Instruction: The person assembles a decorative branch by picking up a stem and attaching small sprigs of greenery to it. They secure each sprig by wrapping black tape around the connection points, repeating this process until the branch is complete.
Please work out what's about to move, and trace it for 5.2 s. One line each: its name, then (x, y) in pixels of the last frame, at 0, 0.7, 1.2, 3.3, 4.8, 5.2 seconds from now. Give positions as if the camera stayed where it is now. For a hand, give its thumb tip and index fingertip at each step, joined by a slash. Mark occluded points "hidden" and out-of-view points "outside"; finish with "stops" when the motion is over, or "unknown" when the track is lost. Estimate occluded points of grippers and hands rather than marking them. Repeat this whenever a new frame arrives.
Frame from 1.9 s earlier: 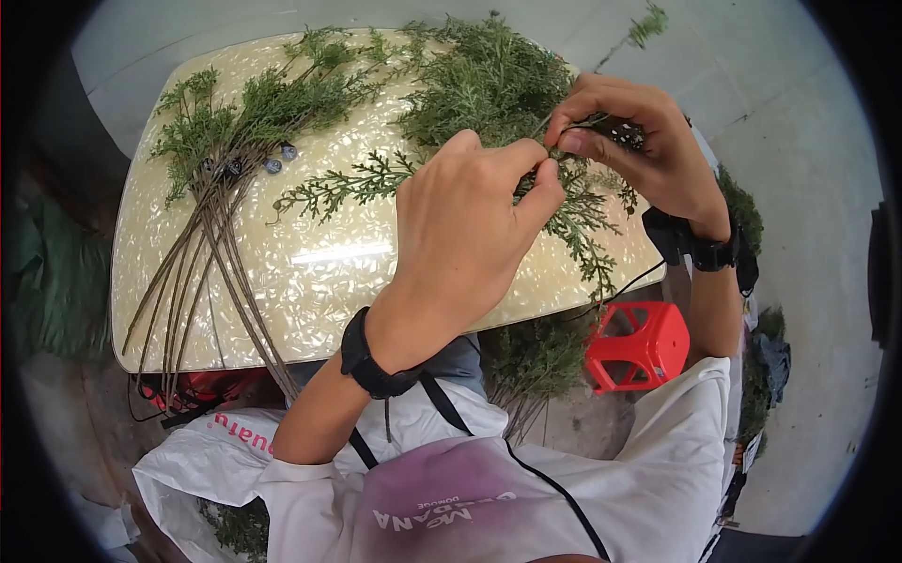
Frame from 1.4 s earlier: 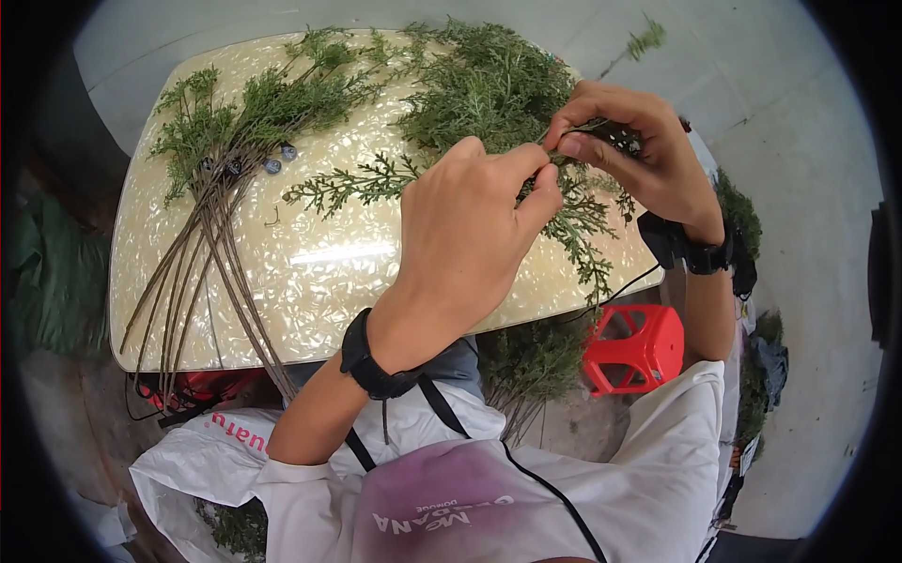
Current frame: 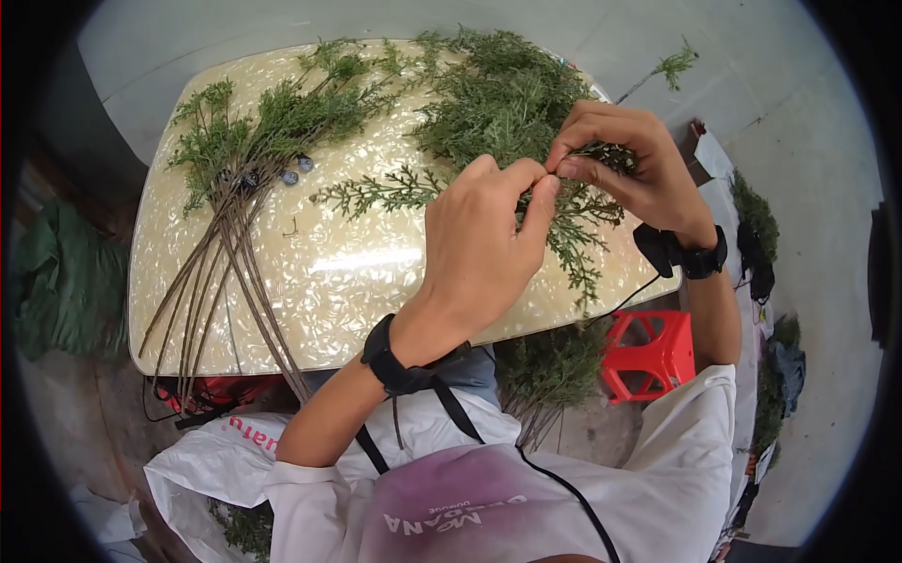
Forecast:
long brown stem with greenery: (533, 190) (515, 195) (461, 185) (391, 345) (408, 362) (409, 362)
left hand: (552, 189)/(541, 193) (523, 203)/(513, 192) (432, 193)/(429, 163) (394, 353)/(386, 343) (421, 383)/(425, 359) (417, 379)/(419, 362)
right hand: (568, 171)/(567, 163) (568, 169)/(566, 159) (541, 129)/(515, 114) (601, 352)/(596, 327) (469, 363)/(466, 354) (470, 362)/(461, 350)

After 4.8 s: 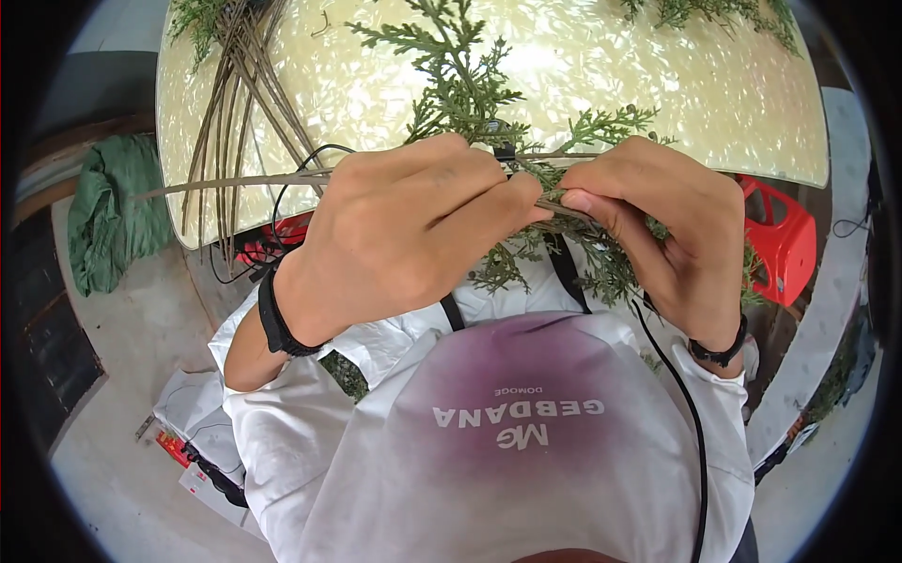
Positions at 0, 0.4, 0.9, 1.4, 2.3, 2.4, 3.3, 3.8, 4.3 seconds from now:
long brown stem with greenery: (493, 190) (495, 189) (497, 184) (518, 163) (528, 129) (522, 123) (527, 93) (536, 111) (541, 126)
small green sprig: (620, 246) (602, 241) (599, 241) (604, 232) hidden hidden hidden hidden hidden
left hand: (513, 226)/(522, 187) (508, 218)/(513, 191) (512, 210)/(516, 185) (520, 209)/(529, 177) (486, 167)/(513, 135) (493, 164)/(512, 133) (524, 116)/(523, 93) (541, 122)/(547, 93) (555, 130)/(567, 102)
right hand: (595, 203)/(592, 188) (595, 201)/(584, 178) (584, 197)/(577, 172) (591, 205)/(576, 173) outside outside unknown

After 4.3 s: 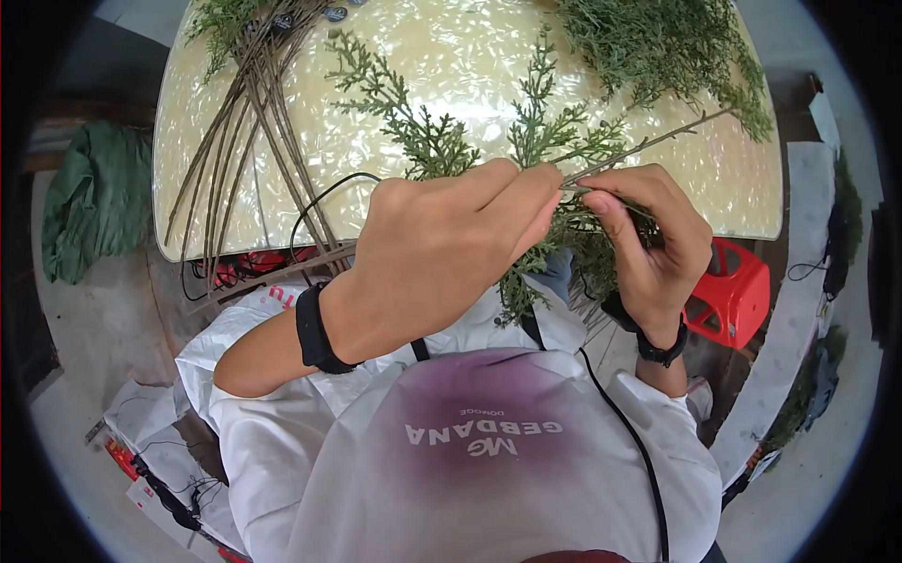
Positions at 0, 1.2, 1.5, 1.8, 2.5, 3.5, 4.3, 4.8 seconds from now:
long brown stem with greenery: (521, 200) (521, 191) (518, 189) (517, 184) (486, 129) (512, 142) (525, 156) (534, 159)
small green sprig: (634, 220) (632, 213) (625, 212) (614, 208) hidden hidden hidden hidden
small green sprig: hidden hidden hidden hidden hidden (771, 15) (629, 155) (626, 167)
left hand: (532, 203)/(545, 182) (538, 202)/(556, 169) (531, 197)/(548, 163) (526, 192)/(544, 160) (461, 129)/(443, 142) (433, 176)/(443, 173) (511, 171)/(523, 161) (525, 169)/(528, 150)
right hand: (593, 199)/(599, 177) (592, 189)/(596, 171) (580, 188)/(584, 170) (570, 182)/(571, 166) (572, 202)/(554, 110) unknown

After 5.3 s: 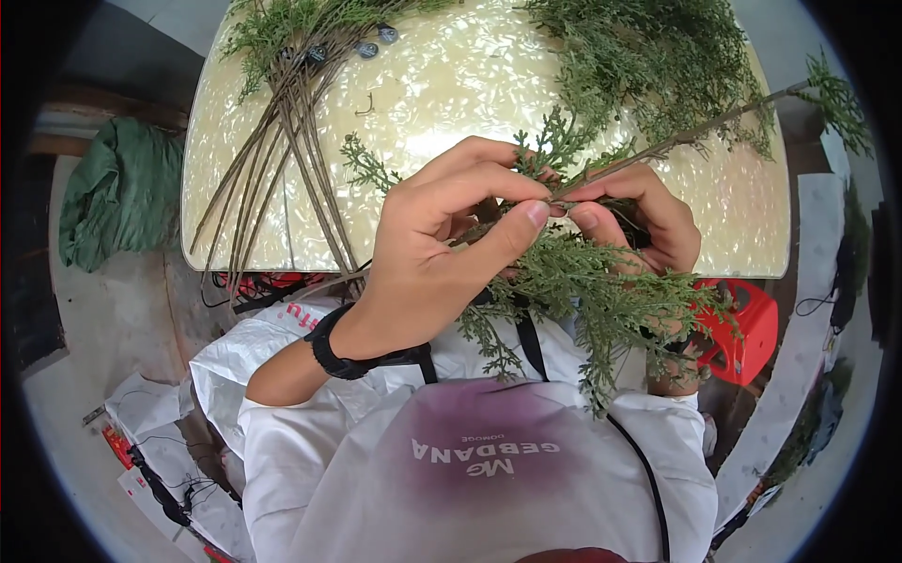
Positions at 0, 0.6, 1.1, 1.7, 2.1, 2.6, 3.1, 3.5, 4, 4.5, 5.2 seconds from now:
long brown stem with greenery: (543, 207) (542, 211) (525, 189) (532, 187) (540, 203) (540, 254) (546, 263) (550, 263) (548, 265) (544, 260) (500, 160)
small green sprig: hidden hidden hidden (684, 126) (841, 213) (650, 229) (656, 243) (638, 250) (637, 233) (644, 233) hidden
left hand: (530, 215)/(540, 198) (530, 222)/(541, 198) (496, 197)/(503, 189) (508, 200)/(496, 198) (521, 202)/(516, 191) (564, 244)/(559, 236) (570, 250)/(558, 245) (571, 256)/(558, 248) (563, 262)/(549, 253) (551, 267)/(536, 257) (485, 148)/(476, 162)
right hand: (572, 213)/(577, 194) (564, 214)/(574, 195) (609, 172)/(621, 131) (652, 107)/(643, 100) unknown

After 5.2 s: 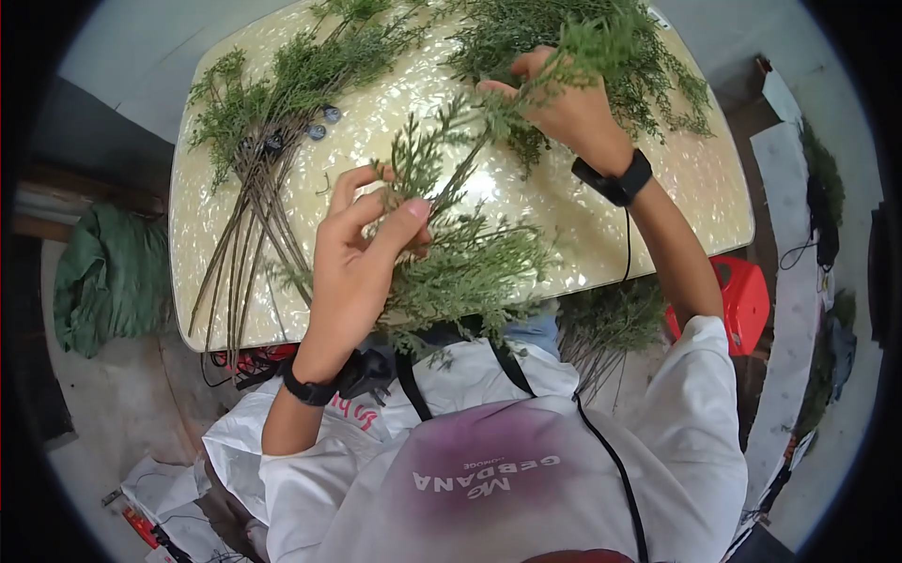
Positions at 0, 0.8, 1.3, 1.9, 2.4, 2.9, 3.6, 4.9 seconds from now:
long brown stem with greenery: (437, 218) (434, 205) (460, 197) (487, 207) (484, 215) (476, 209) (482, 213) (479, 216)
small green sprig: hidden (583, 110) (593, 138) (579, 224) (591, 234) (582, 215) (573, 219) (561, 231)
left hand: (421, 212)/(419, 224) (418, 168)/(430, 193) (453, 165)/(464, 188) (495, 217)/(479, 176) (492, 224)/(481, 175) (482, 215)/(470, 180) (487, 219)/(483, 202) (485, 217)/(480, 203)
right hand: (511, 83)/(525, 67) (576, 113)/(552, 96) (530, 132)/(540, 101) (577, 194)/(600, 150) (559, 222)/(552, 202) (537, 206)/(546, 186) (531, 208)/(538, 190) (526, 204)/(527, 189)

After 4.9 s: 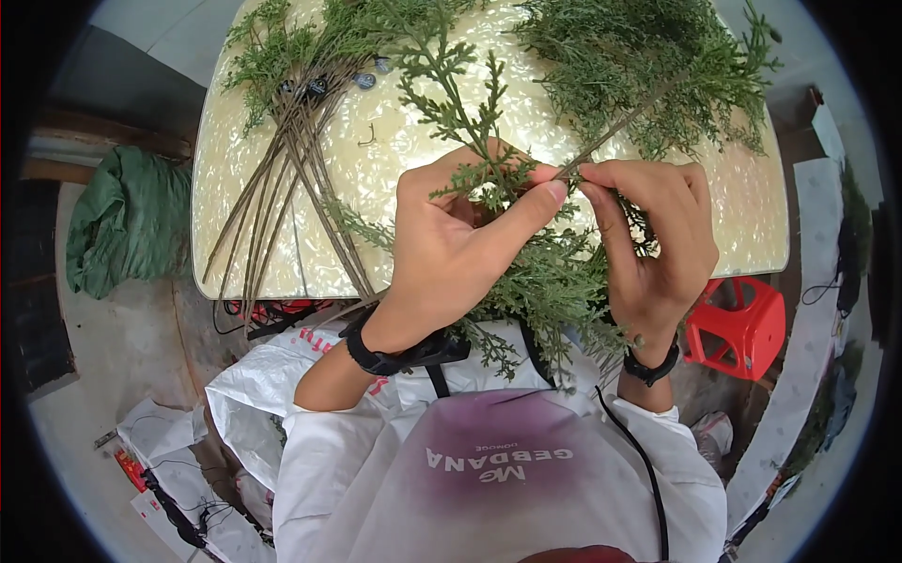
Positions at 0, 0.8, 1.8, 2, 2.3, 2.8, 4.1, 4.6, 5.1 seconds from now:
long brown stem with greenery: (547, 190) (485, 165) (530, 223) (531, 224) (548, 221) (553, 229) (550, 226) (548, 219) (545, 216)
small green sprig: (631, 222) (580, 181) hidden hidden hidden hidden hidden hidden hidden
small green sprig: hidden hidden (648, 195) (680, 283) (660, 371) (670, 189) (656, 213) (645, 212) (631, 214)
left hand: (554, 192)/(549, 176) (490, 154)/(494, 136) (549, 203)/(552, 208) (559, 207)/(559, 210) (563, 210)/(563, 205) (577, 221)/(585, 218) (570, 209)/(574, 214) (570, 202)/(575, 205) (576, 202)/(576, 207)
right hand: (597, 186)/(604, 171) (568, 80)/(568, 61) (643, 183)/(631, 166) (637, 227)/(637, 218) (665, 349)/(654, 352) (636, 193)/(631, 180) (624, 205)/(621, 187) (620, 204)/(613, 185) (609, 202)/(604, 186)

